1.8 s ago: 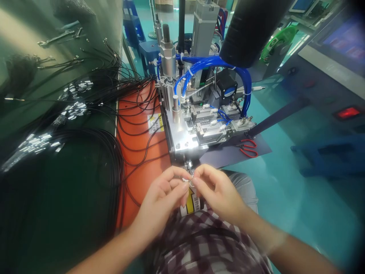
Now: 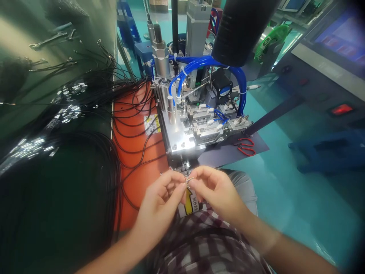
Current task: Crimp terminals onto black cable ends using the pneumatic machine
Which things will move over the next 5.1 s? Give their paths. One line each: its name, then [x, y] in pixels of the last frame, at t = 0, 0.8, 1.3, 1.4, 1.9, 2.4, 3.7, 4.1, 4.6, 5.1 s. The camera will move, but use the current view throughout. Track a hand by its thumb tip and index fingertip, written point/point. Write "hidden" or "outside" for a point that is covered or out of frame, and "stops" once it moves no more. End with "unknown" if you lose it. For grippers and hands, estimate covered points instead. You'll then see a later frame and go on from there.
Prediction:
black cable with exposed wire ends: [188, 181] [187, 180] [188, 181] [188, 181] [181, 173] [182, 178] [185, 179] stops
left hand: [188, 185]/[187, 189] [189, 184]/[186, 188] [189, 184]/[189, 185] [188, 182]/[187, 188] [177, 171]/[176, 184] [184, 176]/[180, 188] [185, 176]/[181, 188] [184, 176]/[182, 180] [184, 177]/[181, 186] [187, 180]/[182, 182]
right hand: [188, 182]/[190, 183] [188, 183]/[192, 185] [189, 179]/[193, 183] [189, 180]/[193, 185] [191, 177]/[185, 173] [190, 180]/[187, 183] [187, 181]/[190, 184] stops

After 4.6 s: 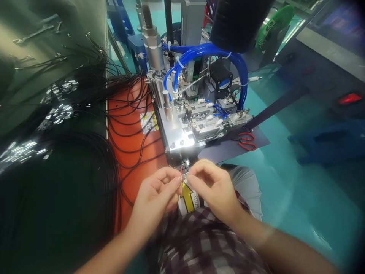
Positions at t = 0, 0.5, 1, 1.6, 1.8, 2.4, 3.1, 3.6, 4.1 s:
black cable with exposed wire ends: [184, 177] [185, 178] [186, 179] [188, 182] [187, 183] [187, 185] [186, 181] [183, 182] [181, 176]
left hand: [184, 176]/[181, 185] [187, 180]/[181, 182] [186, 181]/[184, 182] [189, 186]/[184, 191] [186, 187]/[183, 193] [188, 190]/[189, 192] [188, 182]/[187, 183] [188, 185]/[189, 193] [181, 178]/[182, 185]
right hand: [189, 177]/[192, 183] [191, 179]/[191, 184] [190, 177]/[194, 183] [195, 173]/[193, 175] [193, 180]/[195, 184] [191, 183]/[190, 188] [188, 181]/[194, 191] [188, 179]/[189, 186] [194, 168]/[194, 176]

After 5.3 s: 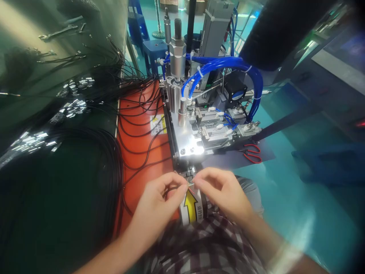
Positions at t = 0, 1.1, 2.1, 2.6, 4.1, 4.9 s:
black cable with exposed wire ends: [190, 184] [196, 194] [197, 194] [197, 194] [190, 184] [192, 188]
left hand: [189, 186]/[189, 191] [195, 194]/[192, 198] [195, 196]/[194, 200] [195, 194]/[195, 199] [192, 185]/[187, 193] [192, 185]/[186, 193]
right hand: [194, 181]/[194, 188] [196, 185]/[200, 195] [199, 192]/[199, 195] [203, 195]/[202, 201] [193, 182]/[195, 190] [198, 186]/[200, 189]

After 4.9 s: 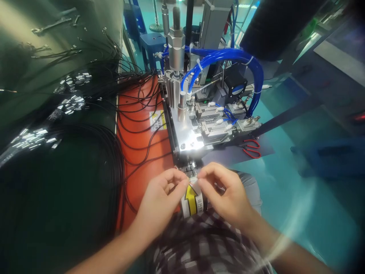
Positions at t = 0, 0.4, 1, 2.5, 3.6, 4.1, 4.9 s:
black cable with exposed wire ends: [192, 182] [191, 180] [197, 190] [189, 179] [191, 181] stops
left hand: [192, 179]/[187, 187] [193, 179]/[187, 186] [198, 189]/[192, 195] [190, 177]/[185, 187] [191, 181]/[187, 189] [193, 181]/[188, 189] [194, 183]/[189, 191]
right hand: [198, 180]/[200, 183] [197, 181]/[198, 187] [198, 182]/[202, 188] [192, 181]/[193, 184] [193, 181]/[195, 185] [193, 183]/[195, 185] [195, 183]/[198, 191]

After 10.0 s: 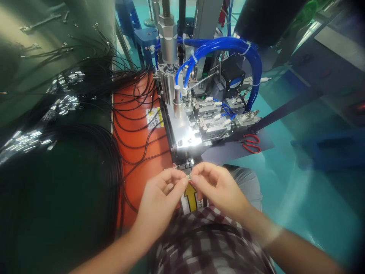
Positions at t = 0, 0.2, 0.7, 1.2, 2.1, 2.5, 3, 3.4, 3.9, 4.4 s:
black cable with exposed wire ends: [189, 177] [189, 178] [189, 177] [189, 178] [194, 161] stops
left hand: [191, 178]/[187, 186] [191, 178]/[187, 186] [190, 178]/[186, 186] [190, 178]/[187, 187] [179, 170]/[190, 163] [179, 172]/[190, 162] [179, 173]/[190, 162] [176, 171]/[190, 162] [177, 174]/[191, 162] [180, 176]/[192, 163]
right hand: [189, 179]/[193, 182] [189, 180]/[194, 183] [190, 177]/[194, 182] [193, 176]/[194, 183] [196, 158]/[198, 165] stops

